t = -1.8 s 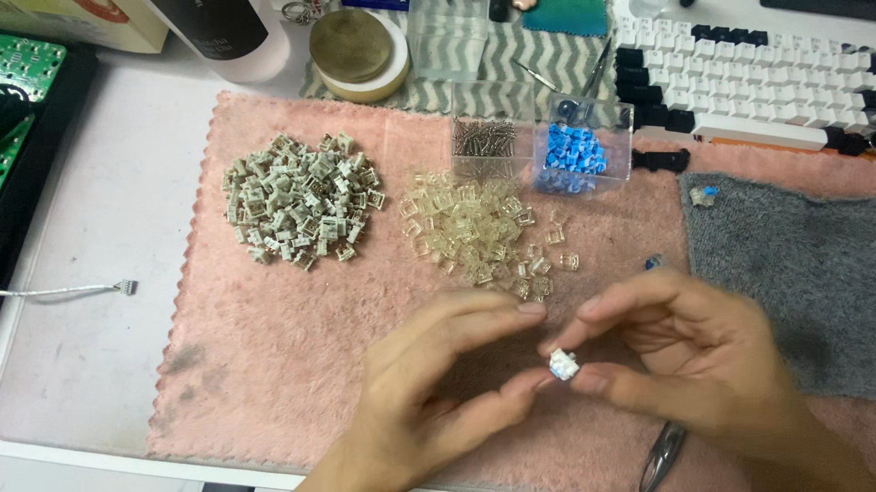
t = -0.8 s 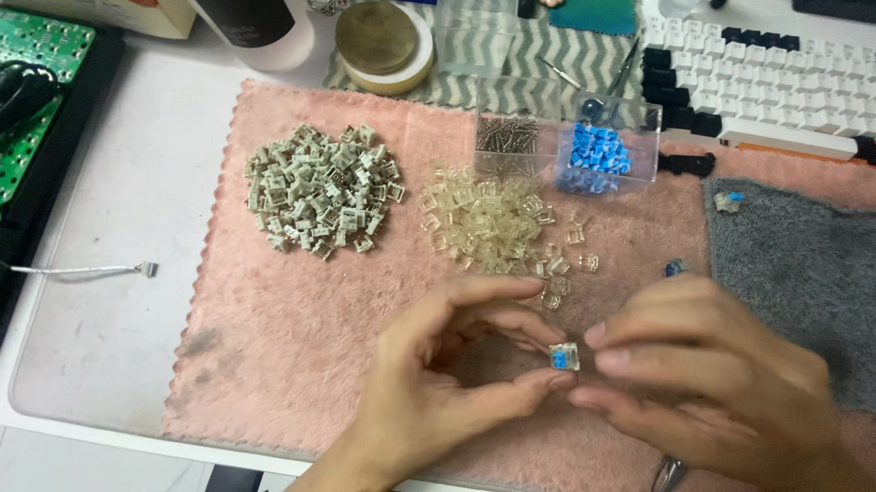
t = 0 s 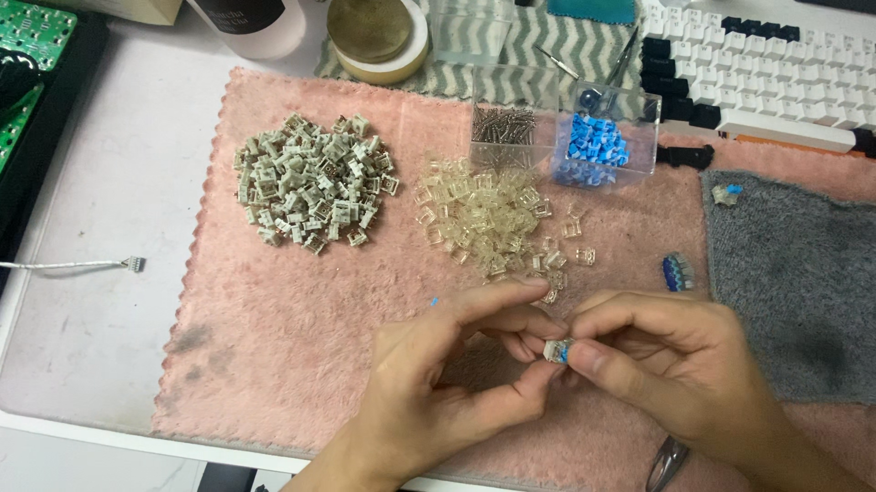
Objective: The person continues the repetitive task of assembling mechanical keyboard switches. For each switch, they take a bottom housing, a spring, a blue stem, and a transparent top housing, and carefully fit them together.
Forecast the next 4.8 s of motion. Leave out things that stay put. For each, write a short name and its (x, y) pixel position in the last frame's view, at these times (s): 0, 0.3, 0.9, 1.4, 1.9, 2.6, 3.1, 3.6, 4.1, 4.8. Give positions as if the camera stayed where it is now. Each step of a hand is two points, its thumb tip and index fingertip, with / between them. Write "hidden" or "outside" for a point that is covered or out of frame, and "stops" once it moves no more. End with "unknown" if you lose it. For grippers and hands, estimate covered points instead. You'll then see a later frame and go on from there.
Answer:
assembled keyboard switch with blue stem: (557, 351) (560, 352) (776, 210) (756, 203) stops
blue switch stem: (433, 301) (433, 301) (433, 301) (433, 301) (433, 301) (433, 301) (433, 301) (436, 312) (438, 341) (438, 341)
left hand: (557, 385)/(538, 293) (558, 376)/(537, 291) (518, 372)/(504, 322) (535, 327)/(531, 320) (371, 230)/(375, 222) (327, 227)/(322, 202) (401, 297)/(409, 283) (441, 328)/(430, 324) (431, 361)/(436, 350) (395, 322)/(385, 336)
right hand: (577, 361)/(570, 364) (579, 363)/(567, 358) (768, 239)/(758, 232) (756, 229)/(765, 184) (676, 186)/(665, 166) (605, 162)/(596, 159) (624, 149)/(626, 148) (623, 140)/(625, 125) (477, 379)/(454, 349) (542, 185)/(513, 134)

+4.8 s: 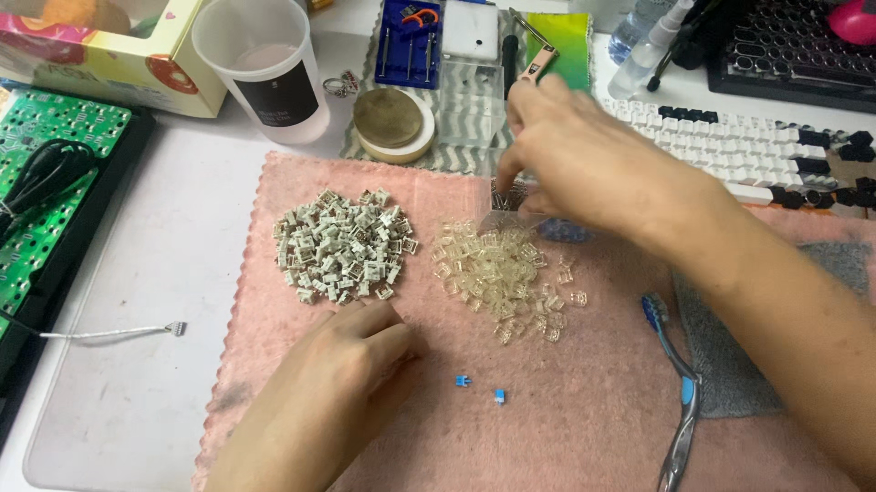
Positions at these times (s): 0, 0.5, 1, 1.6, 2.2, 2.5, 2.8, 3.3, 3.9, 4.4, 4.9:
blue and gray toothbrush: (687, 391) (687, 391) (687, 391) (687, 391) (687, 391) (687, 391) (687, 391) (687, 391) (687, 391) (687, 391) (697, 410)
small metal spring: hidden hidden hidden hidden (517, 341) (515, 353) (516, 405) (523, 407) stops
small metal spring: hidden hidden hidden hidden (514, 344) (507, 355) (481, 381) (475, 395) (469, 411) stops
transparent top housing: hidden hidden hidden hidden hidden hidden hidden hidden (502, 335) (535, 383) hidden
left hand: (422, 366)/(414, 379) (412, 363)/(415, 372) (507, 380)/(521, 338) (508, 372)/(522, 341) (504, 347)/(503, 340) (500, 353)/(484, 370) (482, 392)/(473, 387) (470, 409)/(467, 384) (466, 420)/(448, 417) (523, 410)/(529, 382) (571, 426)/(550, 414)
right hand: (533, 241)/(505, 200) (516, 219)/(515, 204) (505, 383)/(499, 383) (526, 362)/(514, 361) (527, 358)/(522, 344) (524, 369)/(522, 358) (528, 411)/(528, 408) (561, 396)/(547, 374) (508, 357)/(507, 338) (556, 422)/(552, 383) (704, 432)/(660, 396)

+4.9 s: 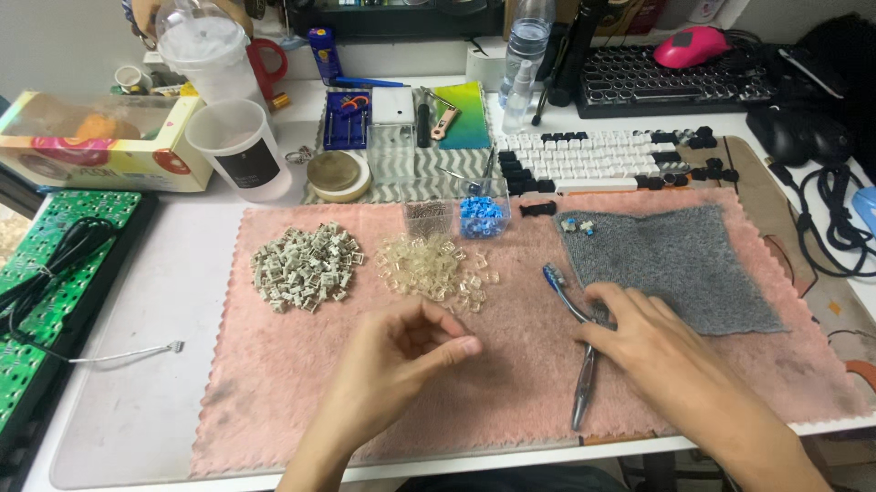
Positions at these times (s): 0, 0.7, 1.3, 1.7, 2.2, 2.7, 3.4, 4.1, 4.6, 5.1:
blue and gray toothbrush: (593, 342) (677, 303) (758, 322) (753, 326) (604, 364) (587, 371) (645, 354) (721, 301) (585, 213) (602, 217)
left hand: (478, 353)/(463, 348) (453, 363)/(450, 349) (653, 366)/(630, 372) (611, 378)/(584, 364) (580, 398)/(534, 381) (540, 397)/(508, 400) (525, 420)/(494, 427) (605, 390)/(565, 359) (547, 380)/(532, 400) (508, 366)/(505, 391)
right hand: (614, 367)/(575, 345) (648, 315)/(676, 304) (714, 293)/(714, 265) (705, 310)/(711, 278) (594, 359)/(550, 309) (542, 369)/(527, 321) (595, 335)/(583, 314) (677, 280)/(676, 258) (578, 184)/(538, 185) (591, 180)/(560, 178)

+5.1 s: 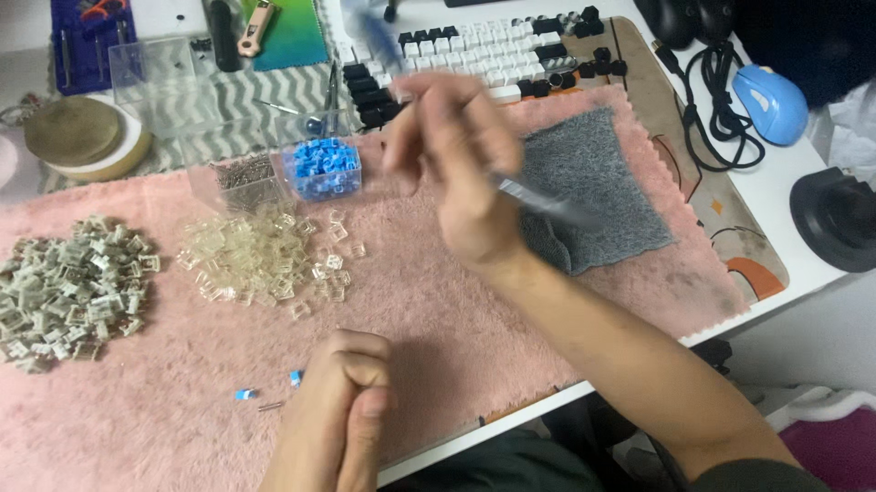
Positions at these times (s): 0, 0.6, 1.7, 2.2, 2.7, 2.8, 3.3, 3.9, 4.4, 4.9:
blue and gray toothbrush: (472, 157) (745, 171) (459, 394) (415, 410) (418, 382) (425, 387) (355, 417) (446, 391) (424, 417) (433, 402)
transparent top housing: hidden hidden (326, 402) hidden hidden hidden hidden (282, 351) (270, 365) (299, 367)
left hand: (370, 397)/(381, 414) (604, 416)/(581, 394) (322, 429)/(273, 335) (259, 431)/(208, 321) (321, 405)/(267, 335) (288, 406)/(227, 336) (307, 403)/(284, 322) (266, 385)/(277, 348) (255, 376)/(270, 372) (291, 391)/(299, 376)
right hand: (439, 112)/(398, 110) (711, 104)/(669, 98) (398, 387)/(396, 384) (348, 412)/(359, 414) (352, 391)/(356, 398) (351, 401)/(364, 404) (295, 417)/(299, 412) (387, 380)/(388, 366) (371, 406)/(374, 399) (389, 386)/(394, 375)

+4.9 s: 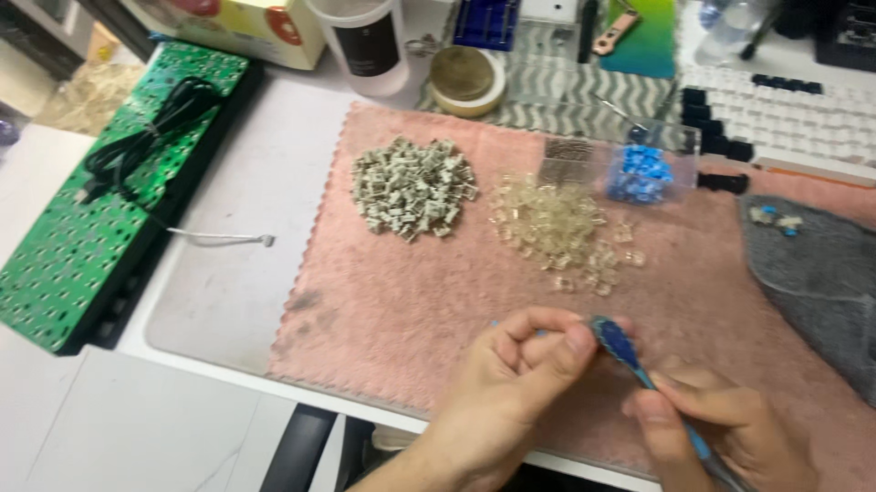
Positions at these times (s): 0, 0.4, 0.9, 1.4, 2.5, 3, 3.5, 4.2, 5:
blue and gray toothbrush: (693, 435) (705, 409) (684, 396) (682, 400) (757, 404) (774, 403) (755, 396) (737, 360) (719, 334)
off-white bottom housing: hidden hidden hidden (431, 230) (565, 394) (566, 392) (559, 368) (551, 339) (517, 318)
left hand: (582, 348)/(580, 339) (518, 290)/(512, 284) (423, 250)/(419, 266) (447, 238)/(425, 247) (592, 432)/(588, 400) (597, 424)/(592, 399) (595, 412)/(597, 382) (538, 363)/(540, 343) (514, 340)/(506, 319)
right hand: (646, 394)/(651, 386) (666, 366)/(674, 375) (639, 365)/(651, 359) (632, 374)/(643, 366) (649, 431)/(641, 426) (646, 429)/(649, 428) (633, 409)/(634, 406) (761, 375)/(681, 298) (541, 360)/(538, 343)

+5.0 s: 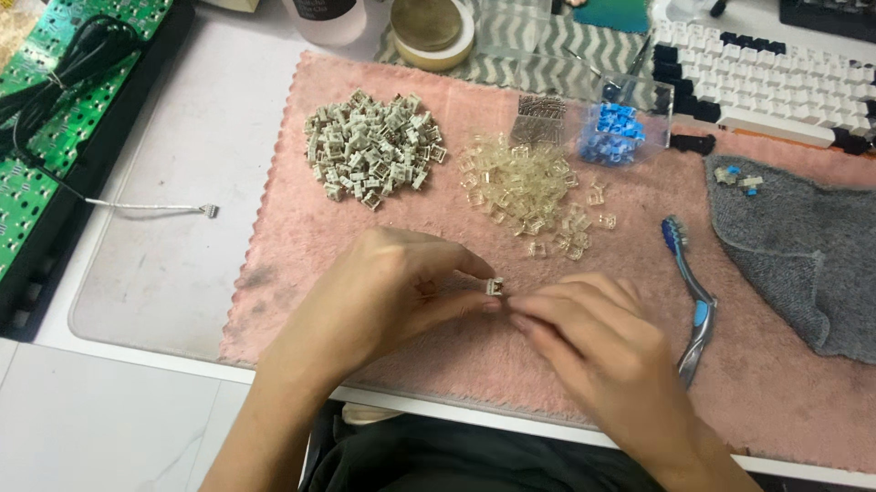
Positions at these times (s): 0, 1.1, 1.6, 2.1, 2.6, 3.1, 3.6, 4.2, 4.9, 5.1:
blue switch stem: (514, 304) (514, 304) (514, 304) (514, 304) (514, 304) (596, 324) (593, 326) (591, 328) (606, 328) (629, 320)
small metal spring: hidden hidden hidden (589, 318) (586, 339) (575, 315) (578, 320) (575, 324) (590, 320) (620, 310)
transparent top housing: hidden hidden hidden (516, 278) hidden hidden hidden hidden hidden (557, 294)
off-white bottom housing: (494, 287) (525, 298) (525, 298) (525, 298) hidden hidden hidden hidden hidden hidden
left hand: (491, 311)/(482, 289) (461, 277)/(500, 255) (511, 283)/(540, 259) (521, 305)/(533, 282) (581, 352)/(593, 334) (565, 320)/(564, 316) (569, 326)/(571, 321) (567, 327)/(569, 322) (585, 342)/(592, 307) (564, 325)/(595, 285)
right hand: (519, 330)/(515, 312) (560, 332)/(562, 316) (627, 313)/(615, 302) (585, 336)/(578, 297) (586, 360)/(609, 351) (593, 350)/(602, 323) (592, 346)/(625, 324) (589, 346)/(619, 326) (606, 334)/(598, 303) (629, 333)/(610, 286)

